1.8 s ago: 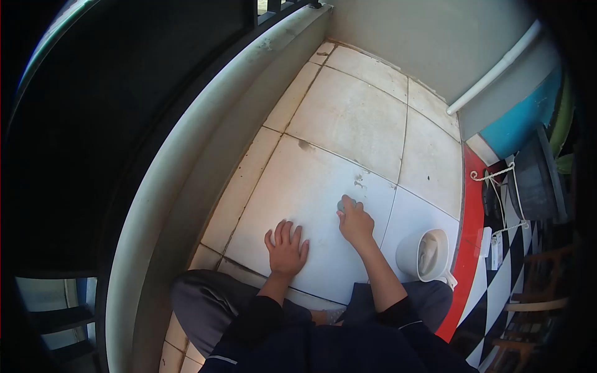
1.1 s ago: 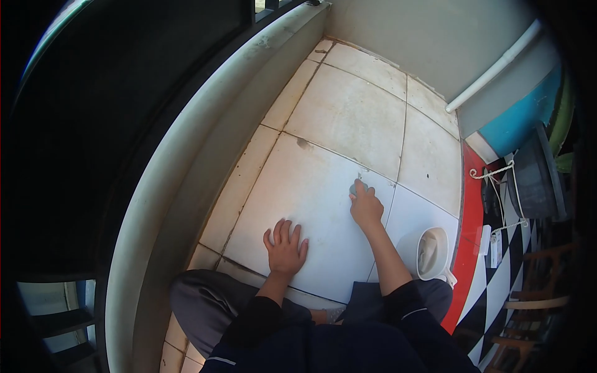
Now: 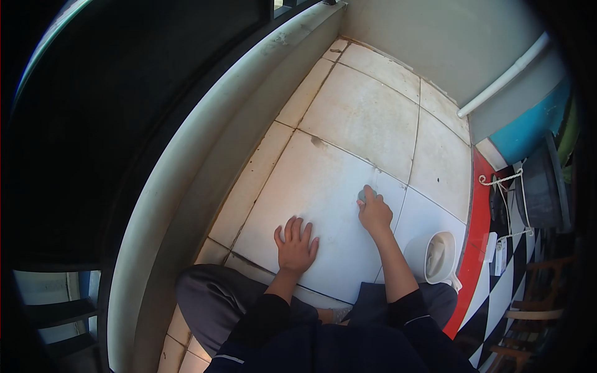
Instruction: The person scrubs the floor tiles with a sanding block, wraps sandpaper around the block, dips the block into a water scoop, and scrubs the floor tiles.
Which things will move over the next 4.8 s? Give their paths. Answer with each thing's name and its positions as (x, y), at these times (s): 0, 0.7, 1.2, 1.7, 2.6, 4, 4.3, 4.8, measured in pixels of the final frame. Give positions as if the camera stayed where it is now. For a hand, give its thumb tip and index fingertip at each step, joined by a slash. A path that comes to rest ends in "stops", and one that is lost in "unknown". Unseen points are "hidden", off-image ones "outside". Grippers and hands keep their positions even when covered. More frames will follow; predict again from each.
sanding block wrapped in grey sandpaper: (367, 195) (372, 173) (369, 189) (368, 204) (381, 169) (367, 196) (371, 164) (358, 179)
right hand: (359, 201)/(367, 186) (364, 177)/(372, 166) (363, 193)/(370, 180) (363, 206)/(370, 193) (376, 173)/(383, 164) (361, 199)/(368, 186) (365, 169)/(372, 158) (352, 184)/(358, 171)

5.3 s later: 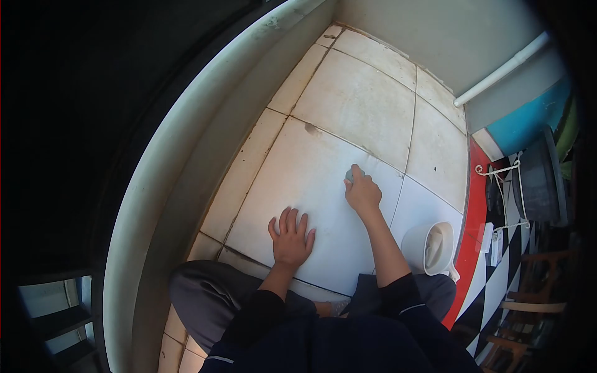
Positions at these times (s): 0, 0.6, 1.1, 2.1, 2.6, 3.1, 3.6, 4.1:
sanding block wrapped in grey sandpaper: (354, 174) (357, 173) (356, 182) (354, 156) (356, 150) (352, 141) (350, 141) (347, 150)
right hand: (347, 177)/(354, 165) (350, 176)/(358, 163) (348, 186)/(356, 172) (346, 161)/(354, 150) (348, 155)/(356, 143) (345, 147)/(353, 135) (343, 147)/(350, 136) (339, 157)/(347, 144)

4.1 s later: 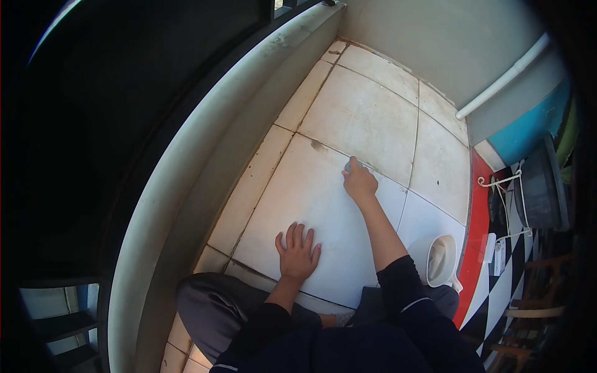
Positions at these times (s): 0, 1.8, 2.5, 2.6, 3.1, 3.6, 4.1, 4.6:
sanding block wrapped in grey sandpaper: (352, 166) (349, 157) (346, 169) (343, 188) (345, 183) (349, 162) (351, 159) (356, 163)
right hand: (344, 173)/(352, 161) (343, 162)/(350, 151) (340, 174)/(348, 161) (336, 191)/(344, 178) (337, 188)/(345, 175) (344, 168)/(350, 157) (347, 165)/(353, 154) (351, 169)/(358, 157)

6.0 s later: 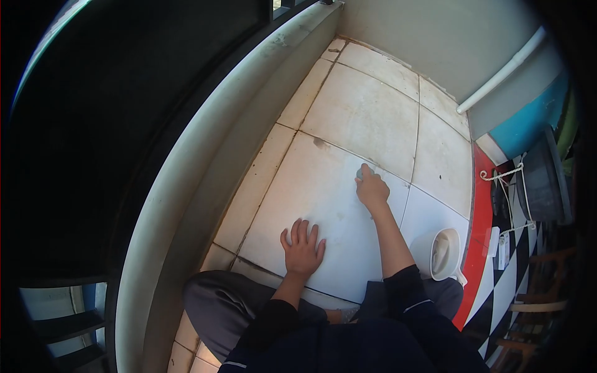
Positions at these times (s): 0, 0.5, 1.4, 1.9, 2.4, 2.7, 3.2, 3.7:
sanding block wrapped in grey sandpaper: (363, 173) (362, 161) (363, 174) (357, 185) (353, 186) (353, 150) (351, 153) (349, 163)
right hand: (357, 177)/(363, 164) (357, 166)/(363, 154) (357, 179)/(363, 166) (352, 187)/(358, 174) (347, 189)/(353, 175) (347, 155)/(354, 144) (344, 160)/(352, 149) (342, 169)/(349, 157)

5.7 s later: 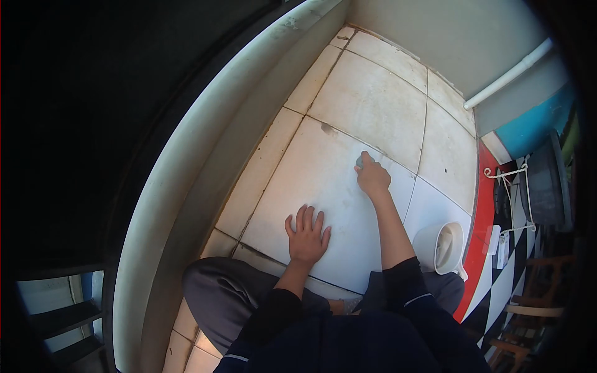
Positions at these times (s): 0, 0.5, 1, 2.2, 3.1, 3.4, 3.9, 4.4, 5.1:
sanding block wrapped in grey sandpaper: (363, 161) (365, 147) (362, 142) (357, 135) (356, 181) (358, 139) (354, 164) (350, 182) (359, 164)
right hand: (357, 166)/(364, 154) (359, 153)/(366, 142) (356, 148)/(364, 138) (353, 140)/(358, 131) (350, 183)/(356, 170) (352, 144)/(359, 134) (346, 170)/(353, 157) (344, 186)/(352, 173) (354, 171)/(360, 159)

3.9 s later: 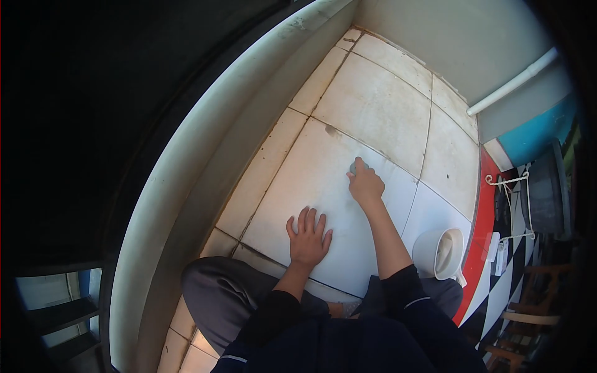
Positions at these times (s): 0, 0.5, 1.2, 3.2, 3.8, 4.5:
sanding block wrapped in grey sandpaper: (357, 167) (353, 185) (362, 167) (385, 164) (388, 179) (391, 192)
right hand: (349, 173)/(356, 161) (346, 189)/(355, 176) (357, 174)/(364, 163) (380, 168)/(387, 159) (382, 184)/(390, 173) (385, 193)/(392, 182)

